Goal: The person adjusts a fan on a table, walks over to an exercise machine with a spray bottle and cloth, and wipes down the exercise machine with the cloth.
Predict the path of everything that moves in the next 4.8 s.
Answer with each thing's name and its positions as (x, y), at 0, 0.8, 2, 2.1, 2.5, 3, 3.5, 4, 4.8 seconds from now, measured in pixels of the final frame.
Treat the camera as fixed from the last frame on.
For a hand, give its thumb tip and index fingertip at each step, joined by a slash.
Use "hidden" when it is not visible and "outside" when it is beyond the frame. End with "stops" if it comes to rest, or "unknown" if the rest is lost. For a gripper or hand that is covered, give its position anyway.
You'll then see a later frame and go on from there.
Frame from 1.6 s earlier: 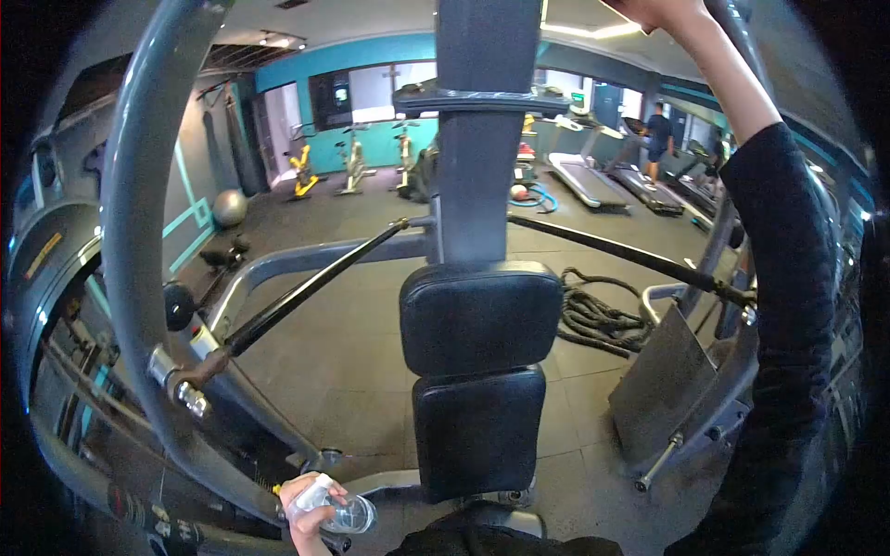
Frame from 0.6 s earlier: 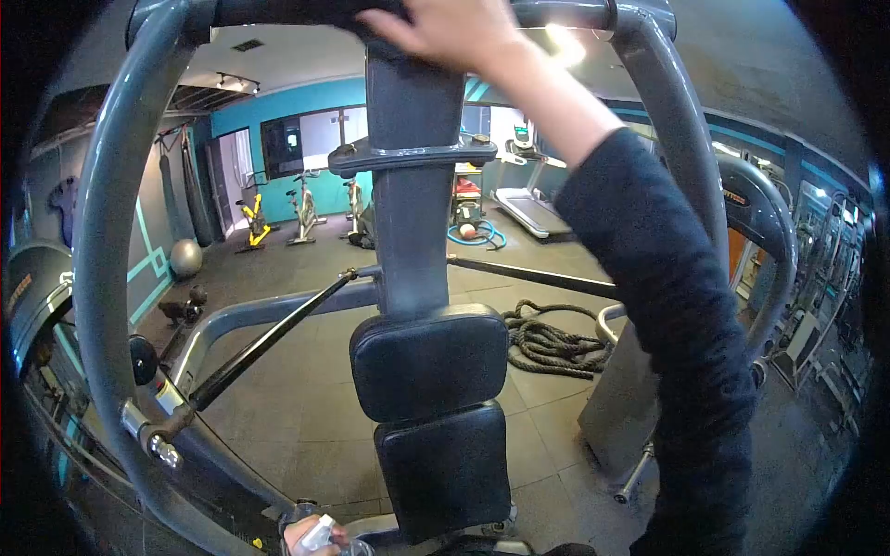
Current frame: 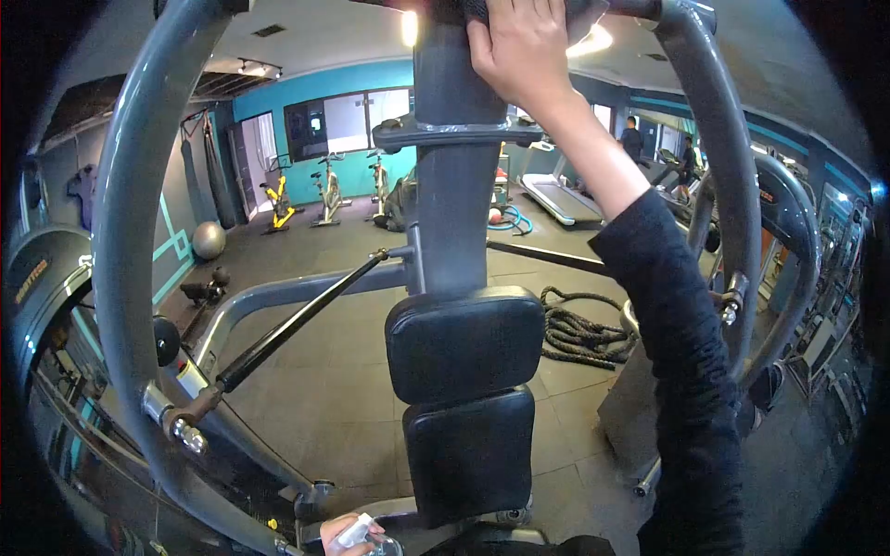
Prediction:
clear spray bottle: (366, 538) (429, 279) (440, 291) (449, 327) (424, 420) (437, 460) (403, 473) (400, 445) (404, 441)
dark gray cleaning cloth: (535, 19) (503, 94) (542, 49) (493, 43) (448, 102) (483, 40) (473, 71) (450, 71) (484, 56)
left hand: (368, 544)/(371, 520) (437, 182)/(447, 167) (446, 218)/(449, 206) (452, 273)/(460, 254) (407, 408)/(405, 379) (434, 452)/(432, 441) (400, 463)/(395, 448) (414, 468)/(390, 465) (409, 445)/(397, 441)
right hand: (481, 22)/outside (527, 123)/(526, 96) (537, 74)/(577, 11) (481, 46)/outside (429, 170)/(415, 113) (418, 28)/outside (430, 58)/outside (410, 100)/(448, 29) (422, 101)/(520, 52)

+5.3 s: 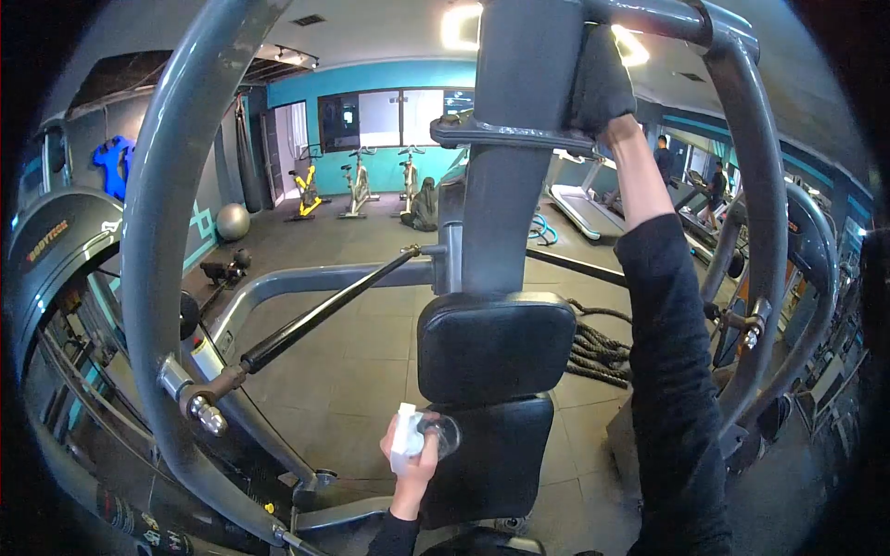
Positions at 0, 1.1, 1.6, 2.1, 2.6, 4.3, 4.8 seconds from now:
dark gray cleaning cloth: (601, 81) (535, 63) (591, 74) (565, 83) (515, 75) (666, 40) (397, 11)
left hand: (430, 432)/(430, 422) (430, 444)/(429, 429) (430, 451)/(427, 443) (438, 454)/(431, 448) (439, 453)/(436, 447) (443, 456)/(437, 453) (437, 461)/(429, 456)
right hand: (580, 31)/(555, 41) (480, 80)/(579, 18) (567, 50)/(546, 52) (532, 84)/(529, 80) (468, 45)/(576, 3) outside/(661, 7) (374, 11)/outside

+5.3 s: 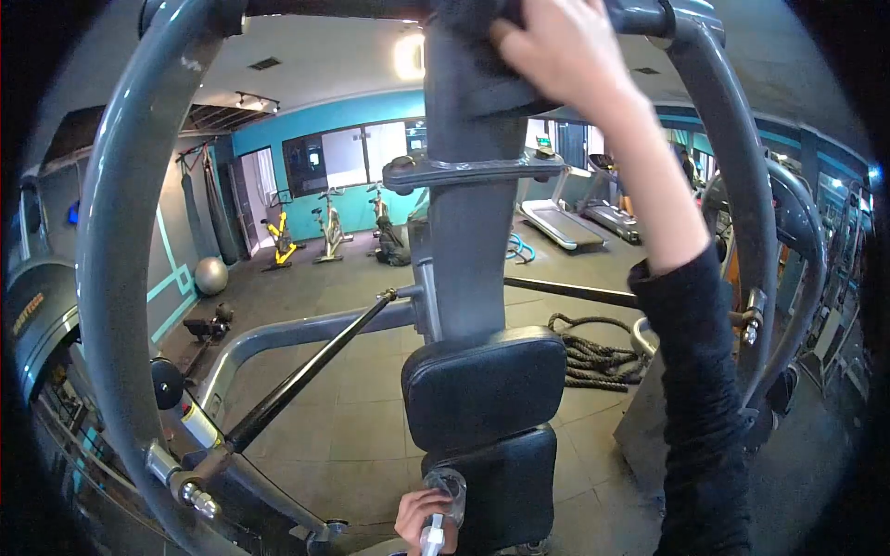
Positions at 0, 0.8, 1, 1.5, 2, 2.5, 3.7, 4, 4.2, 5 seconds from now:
dark gray cleaning cloth: (494, 58) (429, 132) (449, 177) (451, 198) (588, 120) (568, 143) (416, 166) (400, 170) (469, 180) (446, 98)
right hand: (498, 32)/outside (443, 183)/(416, 116) (480, 229)/(444, 174) (464, 241)/(456, 180) (595, 118)/(586, 120) (567, 142)/(550, 158) (421, 156)/(413, 137) (390, 204)/(383, 160) (482, 201)/(491, 130) (446, 166)/(407, 65)

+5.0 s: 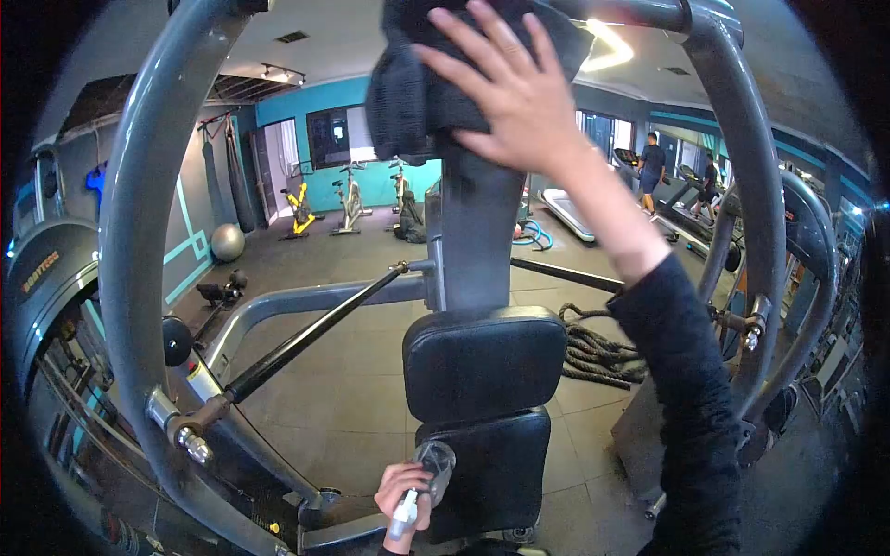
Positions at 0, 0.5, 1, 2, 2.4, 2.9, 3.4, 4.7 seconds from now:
clear spray bottle: (424, 482) (421, 480) (420, 478) (417, 463) (425, 461) (425, 465) (421, 477) (422, 482)
dark gray cleaning cloth: (459, 76) outside (354, 37) (642, 20) (655, 23) (602, 40) (592, 23) (764, 206)
left hand: (430, 489)/(425, 486) (429, 491)/(425, 488) (423, 490)/(417, 487) (408, 480)/(404, 470) (389, 534)/(394, 474) (397, 472)/(405, 476) (422, 487)/(411, 482) (430, 490)/(421, 484)
right hand: (458, 141)/(422, 44) outside outside (623, 19)/outside (610, 25)/(600, 19) (566, 20)/(563, 2) (607, 20)/outside (754, 223)/(775, 200)

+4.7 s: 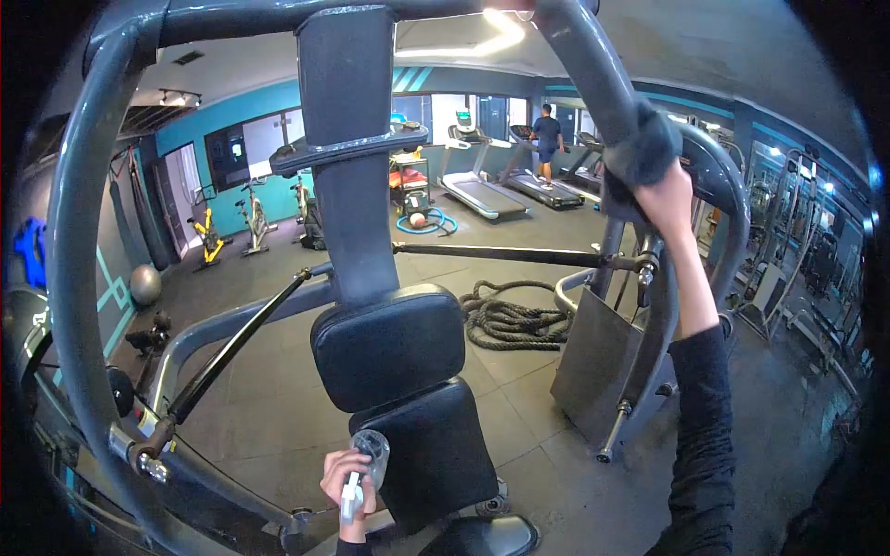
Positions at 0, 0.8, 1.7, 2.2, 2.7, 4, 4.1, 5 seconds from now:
clear spray bottle: (363, 468) (366, 467) outside outside outside (480, 542) stops
dark gray cleaning cloth: (640, 153) (590, 79) (645, 203) (641, 201) (560, 62) (663, 312) (662, 301) (661, 312)
left hand: (372, 474)/(363, 471) (376, 471)/(364, 468) outside outside outside (477, 538)/(475, 535) (472, 544)/(470, 541) (475, 538)/(473, 534)
right hand: (629, 170)/(651, 145) (573, 85)/(608, 60) (636, 222)/(651, 200) (625, 216)/(647, 195) (544, 39)/(560, 24) (653, 322)/(665, 299) (651, 310)/(666, 287) (654, 309)/(667, 298)

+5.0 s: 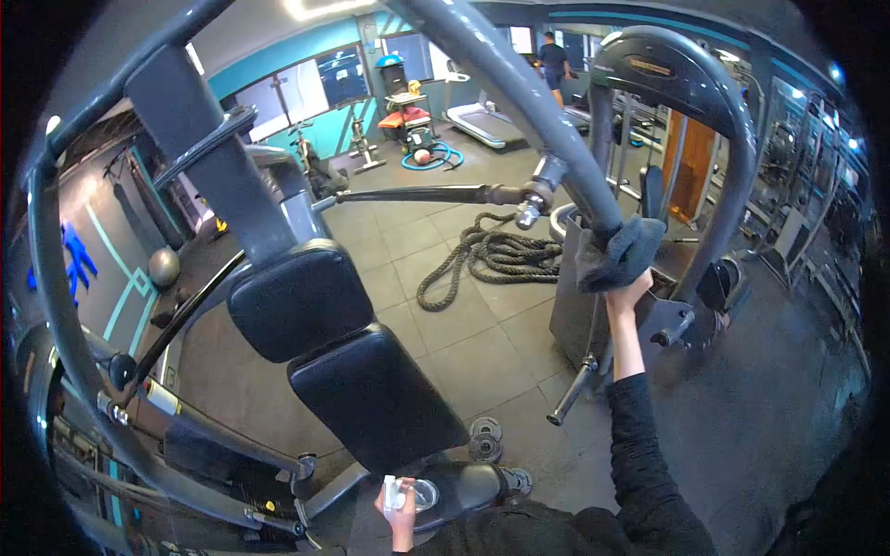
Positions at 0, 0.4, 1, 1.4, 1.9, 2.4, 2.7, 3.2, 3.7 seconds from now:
clear spray bottle: (410, 493) (417, 498) (418, 503) (425, 503) (431, 495) (426, 502) (430, 509) (436, 509) (448, 515)
dark gray cleaning cloth: (622, 254) (608, 333) (590, 186) (588, 192) (622, 271) (605, 360) (602, 363) (582, 405) (575, 377)
left hand: (409, 490)/(406, 485) (416, 494)/(414, 488) (416, 496)/(415, 491) (424, 498)/(423, 491) (429, 491)/(427, 484) (427, 498)/(424, 493) (429, 504)/(427, 499) (434, 505)/(430, 499) (446, 512)/(443, 506)
right hand: (610, 250)/(630, 237) (599, 337)/(611, 331) (584, 201)/(598, 166) (575, 202)/(590, 179) (609, 267)/(625, 252) (595, 346)/(610, 339) (577, 364)/(596, 358) (571, 407)/(567, 403) (566, 362)/(559, 368)

